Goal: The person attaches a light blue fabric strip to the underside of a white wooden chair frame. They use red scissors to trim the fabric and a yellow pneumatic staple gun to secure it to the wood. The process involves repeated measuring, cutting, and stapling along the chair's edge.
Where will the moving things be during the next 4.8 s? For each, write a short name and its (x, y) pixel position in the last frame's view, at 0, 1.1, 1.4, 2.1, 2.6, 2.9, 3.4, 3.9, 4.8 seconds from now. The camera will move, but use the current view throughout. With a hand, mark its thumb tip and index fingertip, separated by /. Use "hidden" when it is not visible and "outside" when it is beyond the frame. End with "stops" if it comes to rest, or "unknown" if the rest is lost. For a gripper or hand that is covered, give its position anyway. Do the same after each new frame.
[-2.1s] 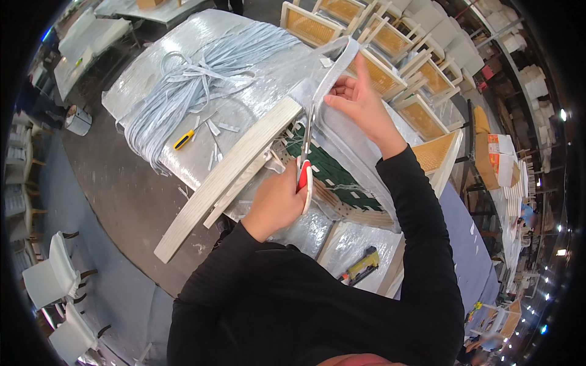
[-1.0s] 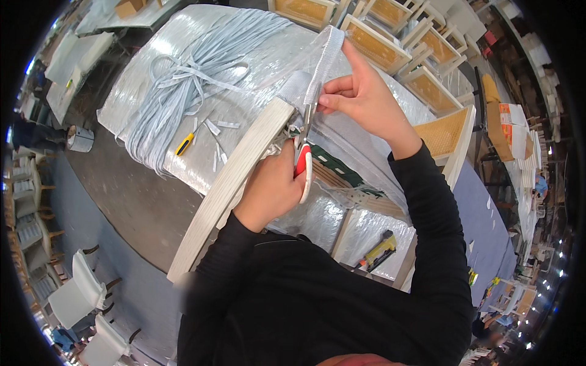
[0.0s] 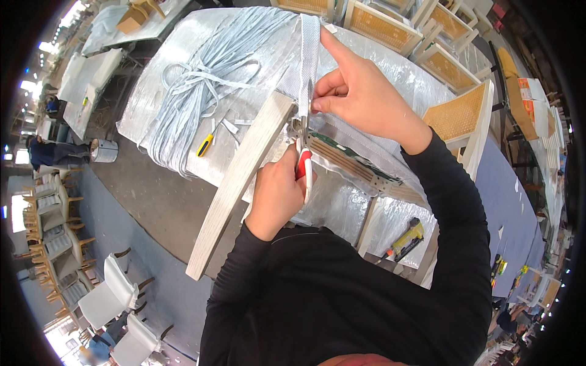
red and white scissors: (304, 150) (305, 152) (305, 151) (316, 167) (316, 160) (306, 214) (215, 163) (221, 124) (221, 124)
white wooden chair with blue seat: (339, 154) (339, 154) (339, 154) (339, 154) (339, 154) (339, 154) (339, 154) (348, 155) (352, 159)
light blue fabric strip: (309, 53) (306, 54) (303, 58) (320, 44) (324, 46) (340, 51) (250, 117) (257, 101) (274, 86)
left hand: (305, 168)/(303, 156) (304, 180)/(303, 163) (305, 175)/(303, 159) (319, 224)/(357, 210) (330, 196)/(357, 205) (297, 226)/(297, 210) (216, 174)/(215, 174) (283, 79)/(291, 72) (269, 82)/(271, 79)
right hand: (321, 100)/(318, 33) (317, 108)/(309, 41) (316, 114)/(306, 45) (322, 94)/(332, 26) (307, 107)/(319, 34) (305, 103)/(321, 42) (362, 37)/(375, 24) (303, 122)/(273, 127) (304, 82)/(286, 102)

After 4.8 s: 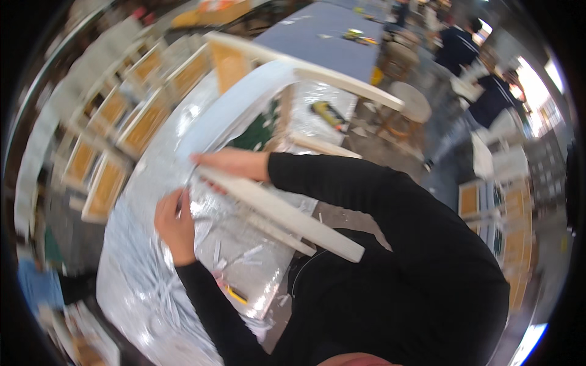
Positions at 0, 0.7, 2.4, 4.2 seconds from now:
white wooden chair with blue seat: (256, 137) (217, 125) (261, 109) (254, 109)
light blue fabric strip: (190, 181) (199, 65) (286, 36) (258, 65)
left hand: (185, 193)/(182, 192) (223, 288)/(199, 290) (279, 44)/(273, 46) (123, 199)/(115, 202)
right hand: (193, 157)/(205, 180) (200, 17)/(198, 36) (282, 38)/(287, 52) (265, 48)/(258, 43)

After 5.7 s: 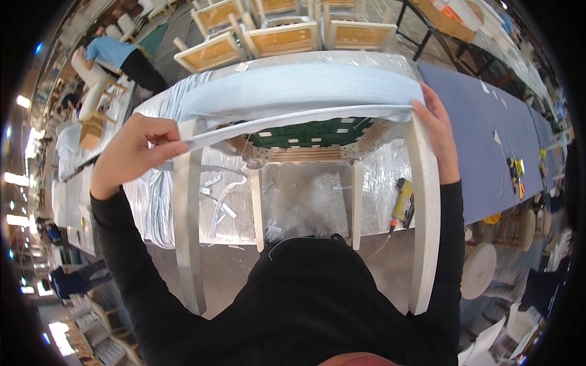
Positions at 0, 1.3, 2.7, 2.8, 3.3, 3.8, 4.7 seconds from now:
white wooden chair with blue seat: (307, 137) (292, 131) (294, 133) (296, 131) (308, 125) (301, 135) (280, 145)
light blue fabric strip: (298, 117) (298, 140) (293, 143) (304, 141) (323, 132) (314, 106) (292, 106)
yellow pneumatic staple gun: (403, 201) (403, 201) (403, 201) (403, 201) (403, 201) (403, 201) (402, 189)
left hand: (180, 151)/(173, 150) (216, 131)/(211, 128) (203, 123)/(200, 121) (223, 139)/(217, 139) (263, 154)/(252, 150) (222, 114)/(206, 113) (211, 115)/(194, 120)
right hand: (413, 101)/(414, 83) (421, 102)/(421, 87) (420, 98)/(419, 85) (420, 98)/(419, 85) (421, 99)/(420, 86) (421, 98)/(419, 87) (396, 203)/(406, 192)

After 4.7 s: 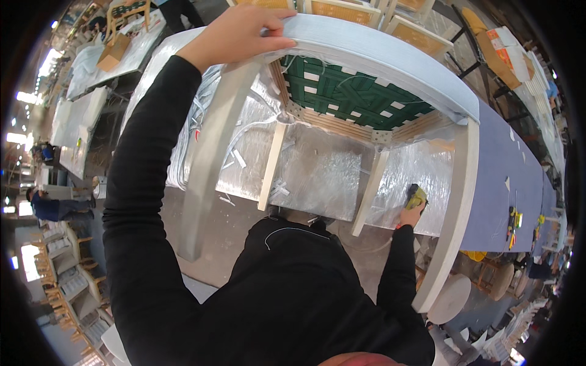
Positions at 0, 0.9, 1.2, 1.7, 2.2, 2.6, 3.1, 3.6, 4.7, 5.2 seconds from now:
white wooden chair with blue seat: (343, 101) (355, 106) (354, 104) (366, 103) (396, 117) (402, 119) (408, 119) (402, 119) (381, 106) (376, 102)
light blue fabric strip: (371, 70) (352, 57) (353, 58) (372, 63) (433, 97) (444, 99) (428, 95) (414, 92) (417, 84) (405, 76)
yellow pneumatic staple gun: (416, 198) (289, 88) (294, 85) (309, 93) (437, 179) (448, 165) (452, 153) (454, 154) (465, 169) (458, 155)
left hand: (285, 43)/(262, 42) (312, 40)/(292, 28) (310, 40)/(289, 31) (308, 42)/(286, 33) (406, 86)/(437, 77) (446, 108)/(478, 117) (459, 105)/(478, 109) (459, 108)/(474, 107) (436, 80)/(436, 54) (444, 85)/(429, 54)
right hand: (406, 208)/(418, 202) (287, 88)/(308, 83) (282, 92)/(307, 83) (295, 88)/(311, 83) (406, 158)/(417, 156) (418, 144)/(433, 142) (416, 135)/(432, 133) (419, 132)/(433, 130) (426, 141)/(432, 137) (417, 134)/(428, 135)

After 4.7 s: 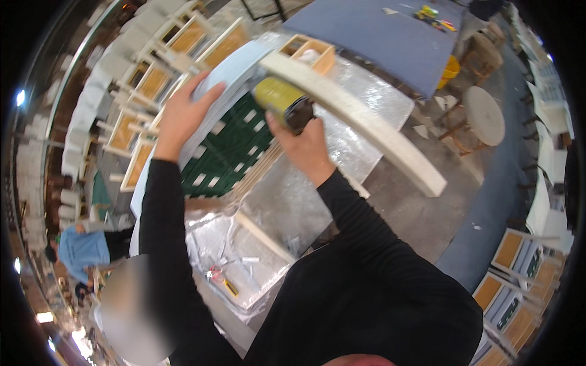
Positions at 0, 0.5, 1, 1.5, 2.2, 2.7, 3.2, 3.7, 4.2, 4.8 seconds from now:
white wooden chair with blue seat: (233, 146) (226, 152) (226, 153) (222, 155) (227, 156) (224, 159) (228, 157) (223, 161) (225, 163) (220, 164)
light blue fabric strip: (224, 105) (213, 116) (216, 117) (208, 121) (207, 125) (198, 137) (200, 136) (191, 146) (189, 150) (203, 132)
yellow pneumatic staple gun: (282, 102) (273, 104) (273, 100) (263, 111) (258, 116) (249, 128) (243, 134) (230, 149) (220, 162) (208, 178)
left hand: (220, 89)/(205, 74) (223, 85)/(203, 82) (236, 85)/(235, 63) (224, 87)/(209, 72) (215, 99)/(200, 79) (203, 109)/(189, 88) (192, 118)/(173, 102) (188, 139)/(173, 112) (185, 141)/(171, 117) (188, 138)/(174, 115)
right hand: (268, 121)/(271, 110) (261, 126)/(268, 113) (262, 122)/(268, 111) (256, 135)/(262, 121) (247, 136)/(251, 125) (237, 148)/(242, 141) (231, 151)/(238, 147) (217, 168)/(224, 154) (211, 178)/(218, 167) (201, 193)/(205, 179)

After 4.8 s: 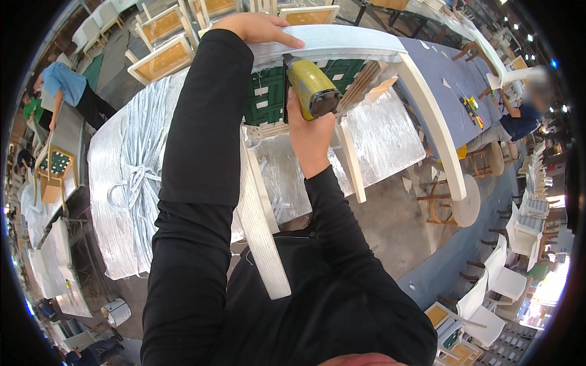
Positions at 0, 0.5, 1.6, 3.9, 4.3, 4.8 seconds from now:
white wooden chair with blue seat: (279, 93) (323, 88) (294, 97) stops
light blue fabric strip: (316, 55) (312, 55) (310, 62) (220, 95) (223, 95) (221, 100)
yellow pneumatic staple gun: (311, 87) (295, 89) (380, 148) stops
left hand: (300, 48)/(284, 26) (300, 49)/(284, 24) (261, 218)/(259, 220) (276, 155)/(259, 151) (276, 151)/(261, 141) (277, 160)/(267, 158)
right hand: (290, 94)/(297, 88) (275, 101)/(283, 95) (437, 112)/(408, 110) (196, 96)/(199, 93) stops

